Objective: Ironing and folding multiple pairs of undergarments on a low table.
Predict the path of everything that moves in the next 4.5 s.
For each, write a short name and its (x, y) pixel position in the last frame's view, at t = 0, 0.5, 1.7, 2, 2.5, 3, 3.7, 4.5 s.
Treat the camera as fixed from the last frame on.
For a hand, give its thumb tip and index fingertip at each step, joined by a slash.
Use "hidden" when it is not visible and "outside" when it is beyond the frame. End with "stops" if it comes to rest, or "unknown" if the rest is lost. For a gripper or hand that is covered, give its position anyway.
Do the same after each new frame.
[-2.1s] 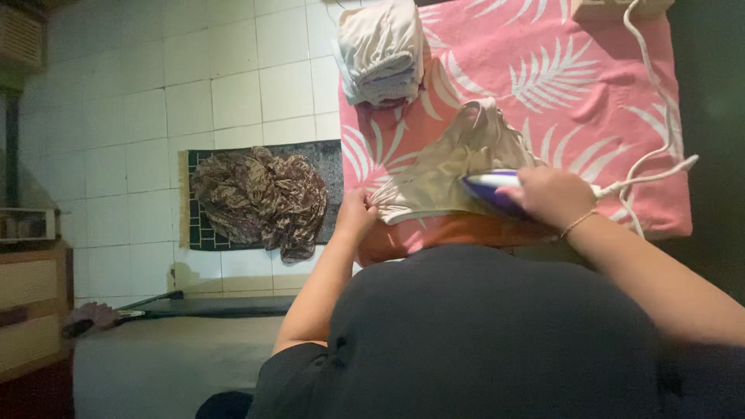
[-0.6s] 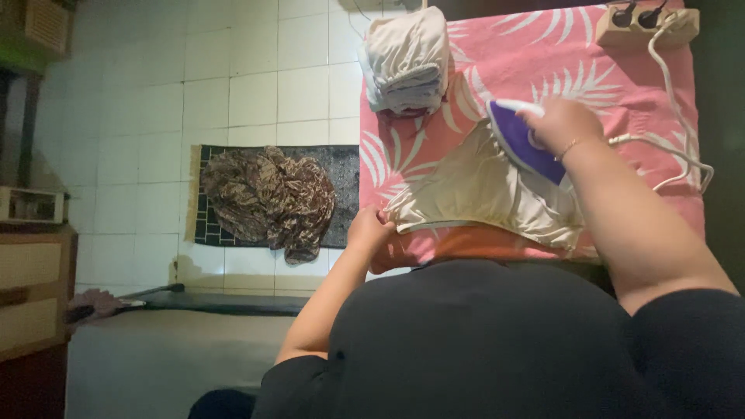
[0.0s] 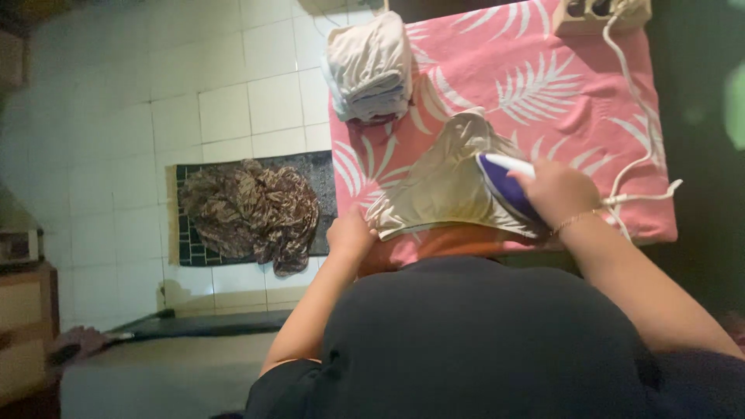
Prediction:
purple and white iron: (512, 184) (642, 119) (633, 71) (648, 56) (666, 74) stops
cream underwear: (454, 189) (478, 187) (494, 191) (477, 189) (482, 188) (473, 187) (482, 178) (482, 183)
left hand: (374, 229)/(359, 217) (456, 140)/(448, 133) (467, 181)/(477, 173) (459, 220)/(466, 200) (429, 169)/(424, 159) (424, 162)/(420, 158) (467, 194)/(460, 192) (484, 183)/(478, 172)
right hand: (510, 174)/(535, 174) (654, 118)/(646, 152) (585, 126)/(594, 113) (592, 117)/(603, 92) (600, 133)/(614, 110) (519, 163)/(520, 150) (496, 191)/(508, 178) (502, 172)/(506, 165)

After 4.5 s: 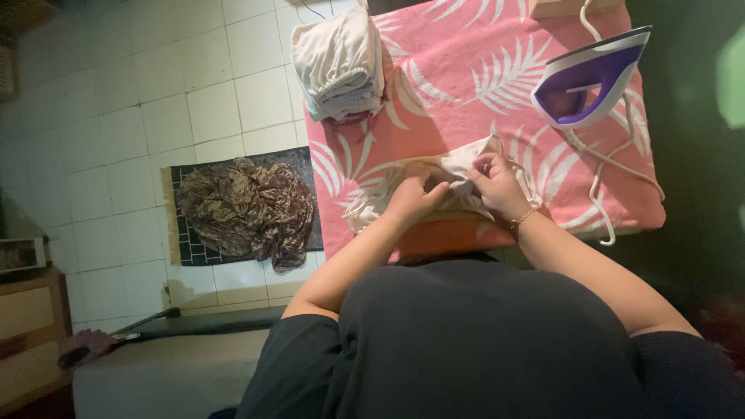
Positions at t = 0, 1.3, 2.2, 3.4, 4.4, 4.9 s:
purple and white iron: (589, 81) (589, 81) (589, 81) (589, 81) (560, 90) (431, 224)
cream underwear: (448, 184) (439, 188) (441, 197) (435, 213) (444, 199) (421, 206)
left hand: (446, 185)/(441, 174) (413, 193)/(409, 177) (364, 225)/(351, 235) (414, 200)/(411, 193) (423, 231)/(419, 228) (366, 220)/(368, 222)
right hand: (470, 171)/(474, 163) (469, 185)/(464, 163) (515, 220)/(534, 226) (471, 215)/(480, 205) (562, 103)/(571, 95) (441, 215)/(461, 202)

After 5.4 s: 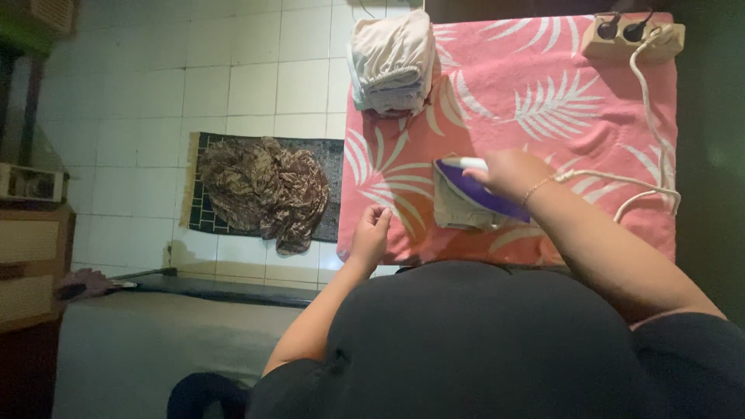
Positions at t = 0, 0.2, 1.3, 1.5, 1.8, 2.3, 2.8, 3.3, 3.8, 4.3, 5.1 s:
purple and white iron: (480, 186) (481, 207) (555, 174) (498, 192) (461, 196) (495, 172) (609, 133) (604, 130) (591, 132) (591, 114) (591, 114)
cream underwear: (462, 205) (462, 205) (464, 190) (452, 191) (452, 191) (452, 191) (471, 201) (463, 192) (461, 194) (414, 97) (387, 59)
left hand: (388, 210)/(390, 211) (394, 214)/(393, 213) (444, 238)/(439, 224) (410, 219)/(403, 217) (393, 215)/(386, 212) (409, 224)/(403, 216) (438, 215)/(422, 205) (438, 201)/(414, 188) (447, 192)/(433, 182) (380, 78)/(395, 70) (369, 87)/(383, 90)
right hand: (467, 177)/(489, 170) (468, 200)/(485, 190) (553, 158)/(570, 163) (490, 180)/(515, 184) (454, 193)/(476, 187) (490, 160)/(510, 157) (615, 155)/(629, 134) (605, 141)/(619, 137) (584, 148)/(602, 150) (583, 163)/(651, 144) (588, 209)/(624, 189)

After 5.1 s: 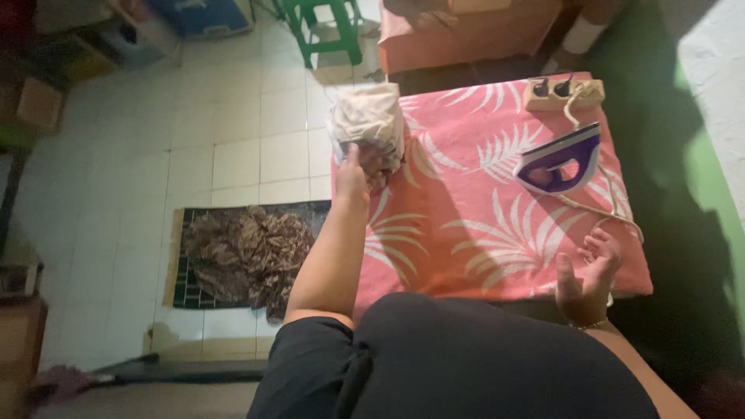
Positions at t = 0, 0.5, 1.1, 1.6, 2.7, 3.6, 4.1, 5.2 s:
cream underwear: (367, 113) (387, 219) stops
left hand: (350, 148)/(363, 148) (370, 315)/(364, 299) outside/(269, 416) outside outside outside outside outside
right hand: (562, 258)/(592, 238) (507, 310)/(526, 289) (398, 374)/(403, 353) outside outside outside outside outside

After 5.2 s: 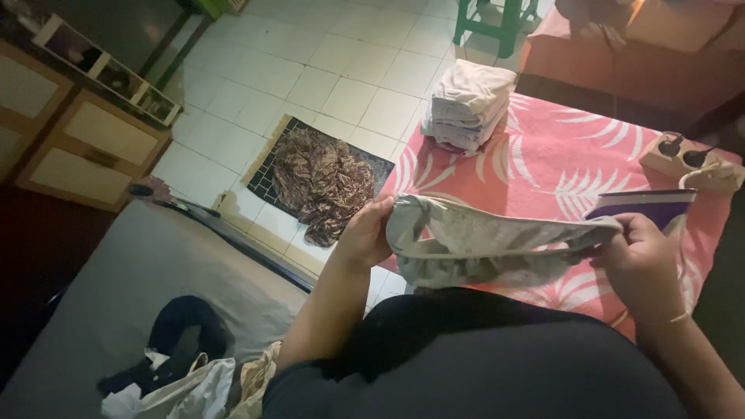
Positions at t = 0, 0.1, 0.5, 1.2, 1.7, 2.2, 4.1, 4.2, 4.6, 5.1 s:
grey underwear: (495, 244) (499, 245) (534, 210) (613, 177) (585, 163) (608, 135) (674, 181) (658, 199) (559, 172) (562, 166)
left hand: (388, 197)/(409, 204) (394, 196)/(420, 203) (412, 183)/(437, 184) (495, 238)/(497, 228) (465, 207)/(448, 180) (475, 198)/(455, 172) (520, 192)/(505, 187) (528, 205)/(514, 201) (489, 206)/(489, 206) (478, 209)/(473, 213)
right hand: (607, 224)/(600, 226) (615, 229)/(586, 233) (686, 172)/(635, 172) (675, 192)/(677, 184) (678, 188)/(713, 175) (708, 183)/(739, 179) unknown

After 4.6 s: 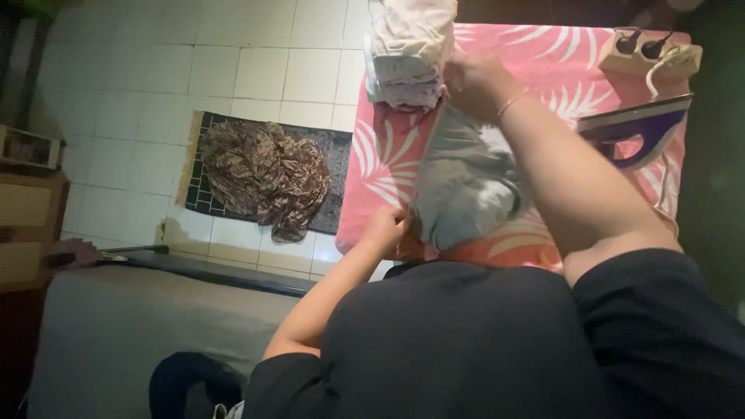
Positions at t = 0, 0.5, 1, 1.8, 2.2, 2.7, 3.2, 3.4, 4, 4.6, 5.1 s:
purple and white iron: (634, 134) (634, 134) (634, 134) (587, 143) (554, 103) (468, 185) (444, 191) (449, 176) (463, 180) (480, 196) (534, 201)
grey underwear: (466, 180) (468, 171) (471, 174) (465, 188) (456, 192) (457, 188) (440, 205) (440, 226) (433, 228) (436, 216) (443, 204)
left hand: (407, 220)/(408, 219) (399, 223)/(395, 227) (394, 235)/(387, 239) (426, 262)/(421, 250) (413, 286)/(428, 277) (353, 244)/(350, 244) (372, 268)/(365, 268) (374, 258)/(363, 261) (377, 270)/(367, 271) (377, 262)/(367, 262) (369, 256)/(358, 258)
right hand: (441, 89)/(448, 78) (511, 201)/(517, 189) (531, 210)/(545, 205) (581, 178)/(597, 172) (542, 155)/(557, 153) (447, 218)/(465, 206) (434, 222)/(454, 212) (440, 202)/(463, 198) (459, 195)/(478, 195) (473, 223)/(489, 219) (528, 225)/(546, 222)

